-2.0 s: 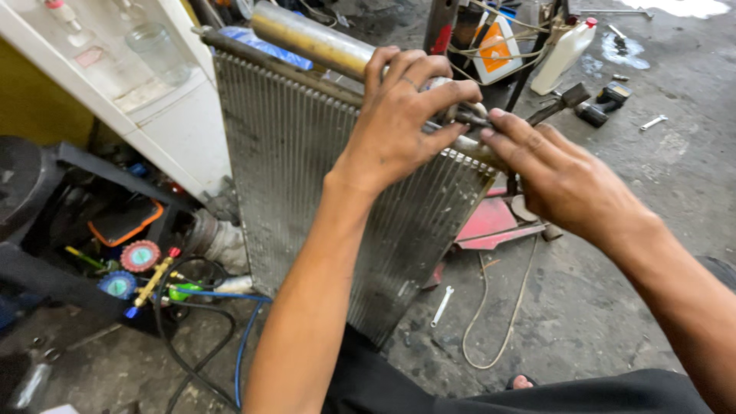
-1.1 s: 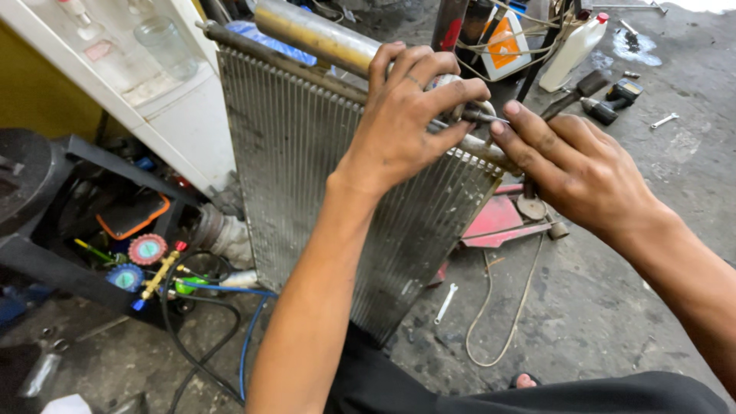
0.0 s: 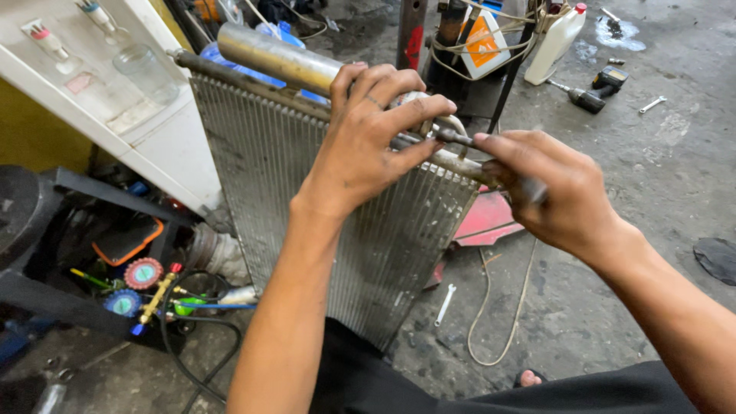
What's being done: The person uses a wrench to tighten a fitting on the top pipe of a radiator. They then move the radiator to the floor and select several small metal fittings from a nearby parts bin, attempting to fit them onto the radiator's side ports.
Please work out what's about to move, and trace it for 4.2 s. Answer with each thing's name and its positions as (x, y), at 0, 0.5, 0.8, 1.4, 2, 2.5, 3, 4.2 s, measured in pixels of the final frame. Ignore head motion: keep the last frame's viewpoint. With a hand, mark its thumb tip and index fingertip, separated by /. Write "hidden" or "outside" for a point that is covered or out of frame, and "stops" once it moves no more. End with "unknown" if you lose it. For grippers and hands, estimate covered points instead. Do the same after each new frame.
Y-shaped socket wrench: (512, 155) (505, 148) (500, 157) (500, 159) (503, 137) (501, 164) (500, 156) (496, 153)
right hand: (497, 167)/(482, 137) (501, 180)/(470, 153) (479, 166)/(463, 129) (491, 168)/(453, 154) (502, 169)/(459, 142) (494, 182)/(466, 152) (498, 182)/(454, 152) (487, 162)/(448, 155)

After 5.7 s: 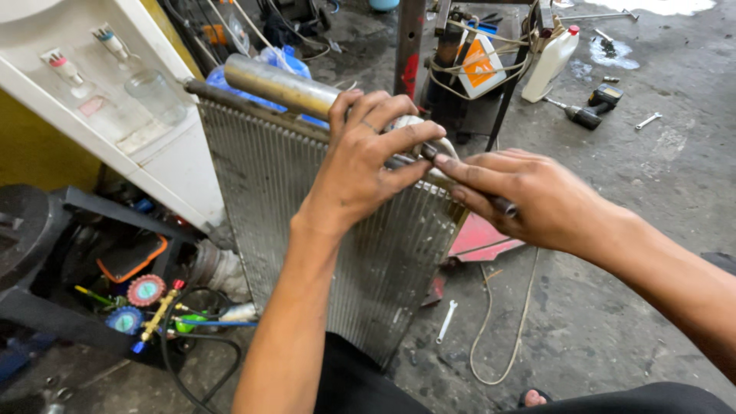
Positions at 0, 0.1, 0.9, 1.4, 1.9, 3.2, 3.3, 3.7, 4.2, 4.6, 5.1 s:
Y-shaped socket wrench: (483, 187) (493, 172) (501, 154) (497, 160) (498, 154) (495, 138) (494, 142) (478, 136) (474, 146) (484, 122) (476, 118)
left hand: (426, 165)/(436, 132) (426, 168)/(436, 133) (433, 164)/(443, 127) (428, 161)/(440, 125) (430, 164)/(441, 127) (417, 156)/(427, 119) (417, 154)/(427, 120) (411, 148)/(418, 115) (406, 144)/(415, 107) (420, 135)/(427, 97) (425, 113)/(429, 79)
right hand: (459, 200)/(436, 161) (466, 176)/(448, 151) (497, 186)/(456, 146) (483, 178)/(459, 143) (496, 187)/(465, 153) (495, 170)/(451, 148) (492, 167)/(447, 149) (494, 162)/(446, 151) (473, 158)/(450, 131) (495, 149)/(451, 133) (485, 133)/(442, 101)

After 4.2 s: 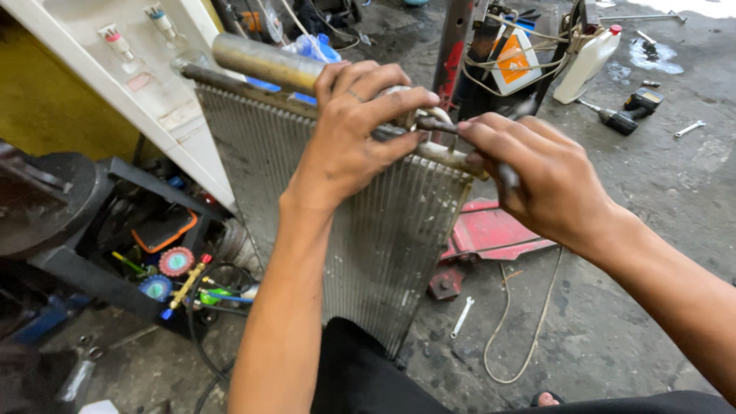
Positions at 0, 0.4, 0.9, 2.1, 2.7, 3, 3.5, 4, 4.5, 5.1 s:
finned metal radiator with cylinder: (337, 207) (334, 206) (340, 204) (360, 200) stops
Y-shaped socket wrench: (489, 144) (502, 119) (494, 115) (512, 118) (525, 114) (524, 104) (531, 114) (523, 122) (522, 114) (495, 109)
left hand: (418, 138)/(429, 99) (433, 130)/(442, 89) (441, 107)/(447, 72) (463, 114)/(469, 84) (468, 117)/(475, 86) (464, 115)/(473, 84) (470, 120)/(475, 90) (464, 120)/(475, 89) (462, 126)/(472, 91) (427, 127)/(438, 92)
right hand: (488, 157)/(464, 127) (513, 149)/(465, 129) (504, 131)/(459, 95) (522, 128)/(491, 98) (524, 136)/(501, 104) (523, 142)/(494, 110) (516, 120)/(512, 107) (516, 153)/(492, 124) (507, 122)/(501, 110) (503, 150)/(466, 124)

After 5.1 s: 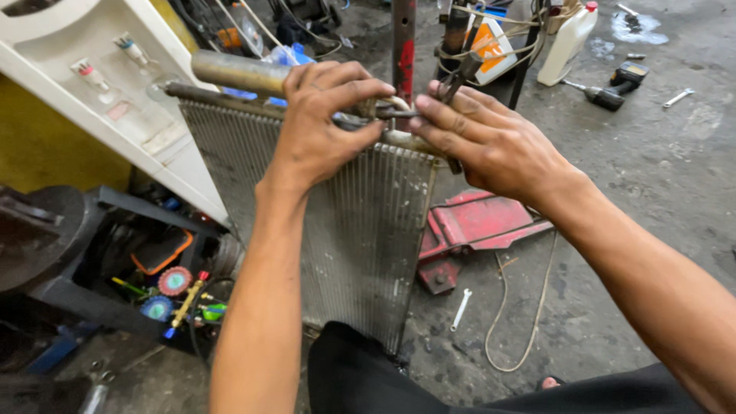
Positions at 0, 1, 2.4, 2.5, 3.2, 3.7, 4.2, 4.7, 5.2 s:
finned metal radiator with cylinder: (322, 207) (299, 217) (309, 216) (309, 218) (302, 215) (299, 215) (305, 214) (308, 215) (311, 216)
Y-shaped socket wrench: (443, 106) (421, 121) (421, 145) (426, 143) (422, 150) (415, 140) (422, 147) (431, 154) (435, 161)
left hand: (380, 129)/(384, 95) (344, 136)/(346, 97) (376, 167)/(363, 108) (377, 168)/(368, 106) (381, 171)/(361, 107) (375, 165)/(353, 102) (387, 172)/(368, 98) (335, 147)/(354, 141) (343, 138)/(366, 112)
right hand: (458, 145)/(415, 123) (423, 152)/(386, 126) (381, 188)/(395, 134) (385, 189)/(405, 141) (398, 139)/(393, 108) (385, 159)/(362, 126) (387, 114)/(377, 88) (401, 153)/(395, 114) (384, 180)/(361, 126)

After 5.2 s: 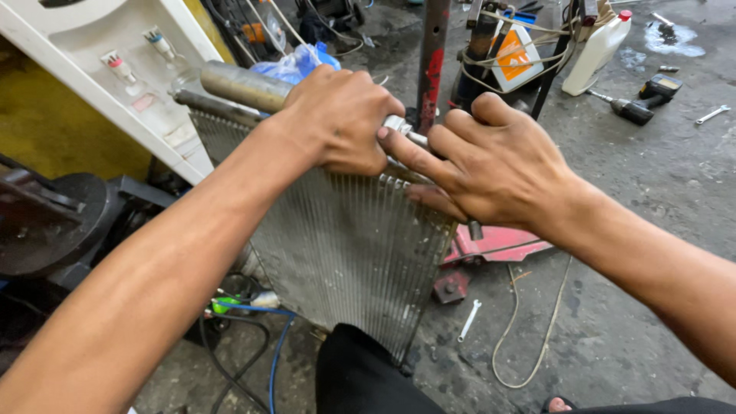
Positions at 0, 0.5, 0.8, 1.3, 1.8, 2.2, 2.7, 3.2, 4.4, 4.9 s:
Y-shaped socket wrench: (469, 173) (472, 159) (463, 178) (472, 179) (470, 175) (474, 174) (496, 185) (469, 170) (442, 176) (436, 175)
left hand: (372, 143)/(396, 116) (367, 155)/(398, 124) (374, 157)/(395, 132) (381, 160)/(399, 139) (392, 158)/(402, 137) (395, 155)/(408, 134) (386, 152)/(402, 133) (384, 150)/(401, 131) (360, 97)/(352, 59) (229, 1)/(245, 31)
right hand: (412, 189)/(393, 132) (434, 121)/(420, 59) (422, 192)/(449, 103) (423, 179)/(465, 112) (437, 177)/(476, 146) (437, 170)/(485, 149) (481, 198)/(499, 174) (440, 200)/(481, 151) (409, 178)/(420, 126) (411, 173)/(420, 120)

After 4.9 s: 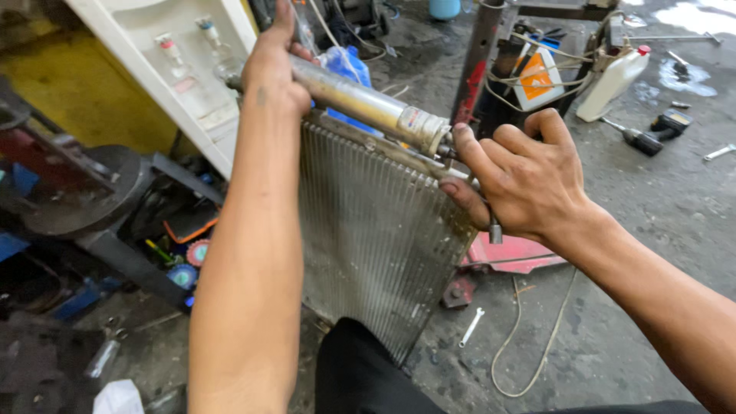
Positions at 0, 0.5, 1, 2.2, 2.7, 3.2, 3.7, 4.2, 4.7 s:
finned metal radiator with cylinder: (354, 210) (357, 208) (357, 212) (325, 231) (336, 215) (376, 201) (411, 171) hidden hidden
Y-shaped socket wrench: (489, 178) (497, 188) (509, 192) (484, 307) (482, 362) (482, 362) (482, 362) hidden hidden
left hand: (282, 1)/(292, 30) (296, 45)/(296, 54) (289, 47)/(288, 58) (201, 49)/(200, 70) (216, 34)/(226, 55) (309, 13)/(326, 28) (385, 288)/(386, 283) (397, 303)/(394, 297) (465, 367)/(459, 359)
right hand: (447, 179)/(462, 129) (477, 168)/(480, 140) (479, 165)/(477, 164) (469, 310)/(477, 311) (482, 221)/(457, 211) (469, 202)/(487, 155) (508, 198)/(532, 158) unknown

